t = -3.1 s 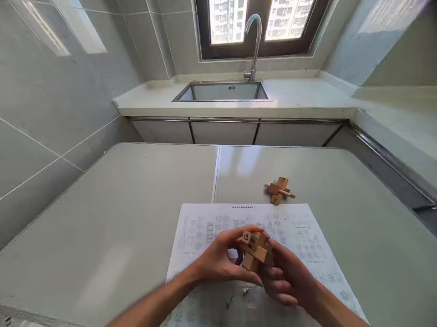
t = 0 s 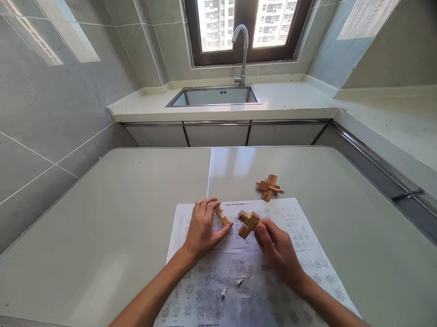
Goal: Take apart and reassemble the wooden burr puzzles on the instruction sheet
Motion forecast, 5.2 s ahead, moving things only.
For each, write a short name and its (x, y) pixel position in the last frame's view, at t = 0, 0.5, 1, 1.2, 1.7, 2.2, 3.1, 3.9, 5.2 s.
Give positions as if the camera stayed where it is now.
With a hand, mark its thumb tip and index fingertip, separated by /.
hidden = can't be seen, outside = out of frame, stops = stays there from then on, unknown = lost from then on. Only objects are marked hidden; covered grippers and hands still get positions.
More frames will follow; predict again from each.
light wooden burr puzzle piece with wide notch: (255, 224) (254, 226) (256, 227) (253, 228) (249, 226) (248, 224) (254, 211) (253, 215) (246, 219)
light wooden puzzle bar with printed mark: (245, 219) (244, 220) (242, 223) (240, 225) (239, 224) (237, 225) (222, 211) (206, 207) (220, 219)
left hand: (229, 223)/(222, 205) (225, 218)/(228, 211) (241, 237)/(243, 236) (243, 238)/(245, 235) (242, 236)/(243, 235) (242, 237)/(242, 232) (222, 216)/(213, 225) (210, 209)/(200, 219) (231, 229)/(225, 206)
right hand: (258, 225)/(258, 239) (256, 226)/(256, 240) (255, 229)/(250, 236) (254, 232)/(248, 236) (254, 230)/(246, 232) (253, 230)/(246, 225) (256, 219)/(259, 216) (255, 221)/(258, 221) (253, 225)/(250, 218)

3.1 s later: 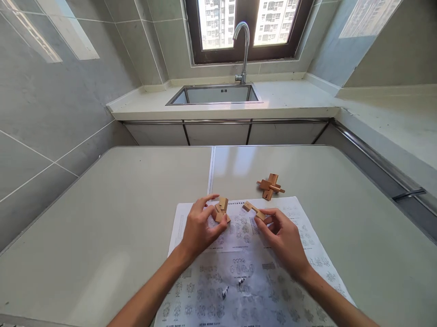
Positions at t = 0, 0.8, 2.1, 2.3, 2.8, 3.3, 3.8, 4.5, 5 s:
light wooden burr puzzle piece with wide notch: (254, 210) (253, 213) (247, 218) (247, 218) (243, 224) (236, 232) (228, 220) (215, 208) (207, 200)
light wooden notched puzzle bar: (219, 208) (219, 208) (228, 216) (229, 218) (234, 230) (228, 236) (221, 223) (203, 200) (202, 204)
light wooden puzzle bar with printed mark: (222, 210) (206, 206) (221, 218) (222, 220) (226, 231) (223, 239) (216, 226) (205, 216) (197, 210)
left hand: (222, 215)/(213, 224) (210, 208)/(200, 217) (231, 228)/(225, 205) (231, 229)/(227, 206) (239, 248)/(236, 216) (239, 247)/(241, 223) (231, 229)/(232, 209) (219, 211)/(219, 198) (244, 248)/(257, 224)
right hand: (256, 218)/(259, 215) (256, 220)/(258, 220) (253, 224)/(250, 217) (253, 225)/(251, 219) (249, 230)/(246, 224) (246, 241)/(241, 235) (248, 237)/(241, 230) (250, 237)/(241, 232) (250, 234)/(248, 241)

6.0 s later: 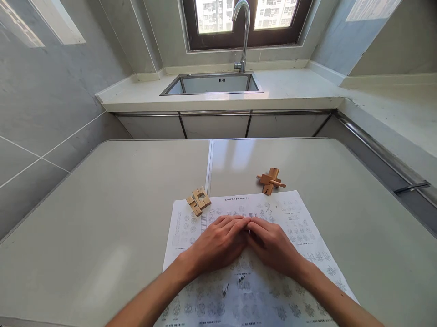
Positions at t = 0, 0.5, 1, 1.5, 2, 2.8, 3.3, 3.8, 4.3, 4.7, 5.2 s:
right hand: (251, 233)/(243, 235) (250, 233)/(244, 235) (250, 233)/(245, 236) (251, 232)/(245, 236) (251, 233)/(243, 235) (251, 233)/(244, 235) (250, 230)/(244, 233) (265, 211)/(264, 199) (261, 212)/(259, 202) (262, 211)/(260, 202) (261, 212)/(258, 205)

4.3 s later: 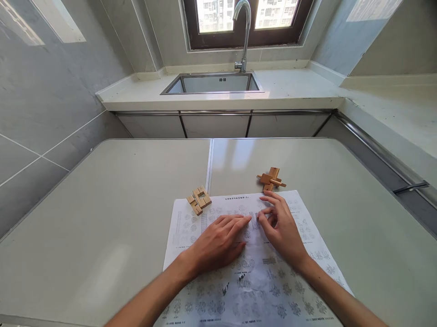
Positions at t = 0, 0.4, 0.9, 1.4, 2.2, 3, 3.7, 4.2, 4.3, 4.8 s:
reddish-brown wooden cross puzzle: (272, 180) (272, 180) (272, 180) (272, 180) (265, 183) (245, 212) (245, 231) stops
left hand: (242, 243)/(254, 221) (242, 243)/(254, 221) (241, 242)/(253, 222) (242, 244)/(254, 223) (243, 244)/(255, 225) (250, 246)/(240, 217) (255, 264)/(251, 217) (255, 265)/(246, 208) stops
right hand: (261, 211)/(259, 201) (262, 210)/(261, 201) (261, 211)/(258, 204) (267, 206)/(272, 192) (273, 202)/(274, 192) (264, 223)/(267, 233) (259, 226)/(270, 241) (251, 227)/(263, 236) (250, 226)/(260, 233) (251, 224)/(248, 227)

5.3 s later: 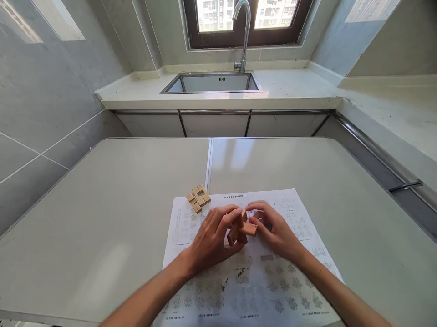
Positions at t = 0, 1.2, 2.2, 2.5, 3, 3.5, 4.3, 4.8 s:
reddish-brown wooden cross puzzle: (242, 227) (239, 227) (239, 225) (236, 221) (236, 211) (238, 219) (245, 240) (240, 230)
left hand: (238, 233)/(244, 212) (251, 252)/(235, 201) (248, 249)/(235, 206) (247, 239)/(233, 202) (234, 225)/(237, 201) (243, 245)/(245, 209) (253, 276)/(249, 215) (247, 258)/(243, 206)
right hand: (253, 217)/(248, 214) (251, 224)/(249, 229) (251, 224)/(250, 229) (250, 221)/(247, 222) (252, 225)/(251, 235) (250, 231)/(254, 243) (250, 236)/(242, 244) (252, 227)/(247, 238)

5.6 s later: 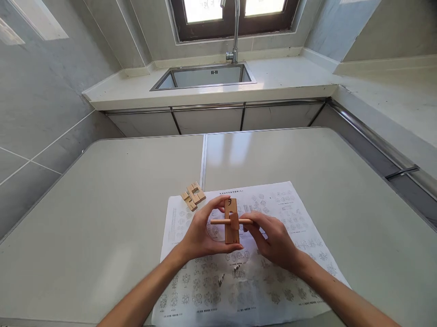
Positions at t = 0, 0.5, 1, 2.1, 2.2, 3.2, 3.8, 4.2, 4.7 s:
reddish-brown wooden cross puzzle: (231, 222) (230, 222) (239, 235) (222, 209) (225, 212) (228, 215) (225, 229) (235, 266) (247, 288)
reddish-brown notched wooden slat: hidden hidden hidden (239, 218) (239, 221) (241, 217) (244, 210) stops
left hand: (242, 252)/(229, 197) (241, 248)/(227, 196) (247, 248)/(243, 214) (236, 227)/(219, 189) (238, 230)/(223, 191) (239, 232)/(228, 196) (236, 245)/(227, 202) (227, 250)/(240, 243) (235, 264)/(244, 255)
right hand: (248, 226)/(239, 225) (247, 226)/(237, 226) (247, 256)/(232, 206) (237, 228)/(237, 202) (236, 228)/(236, 204) (241, 222)/(236, 211) (245, 239)/(237, 242) (261, 279)/(252, 283) (282, 311)/(264, 303)

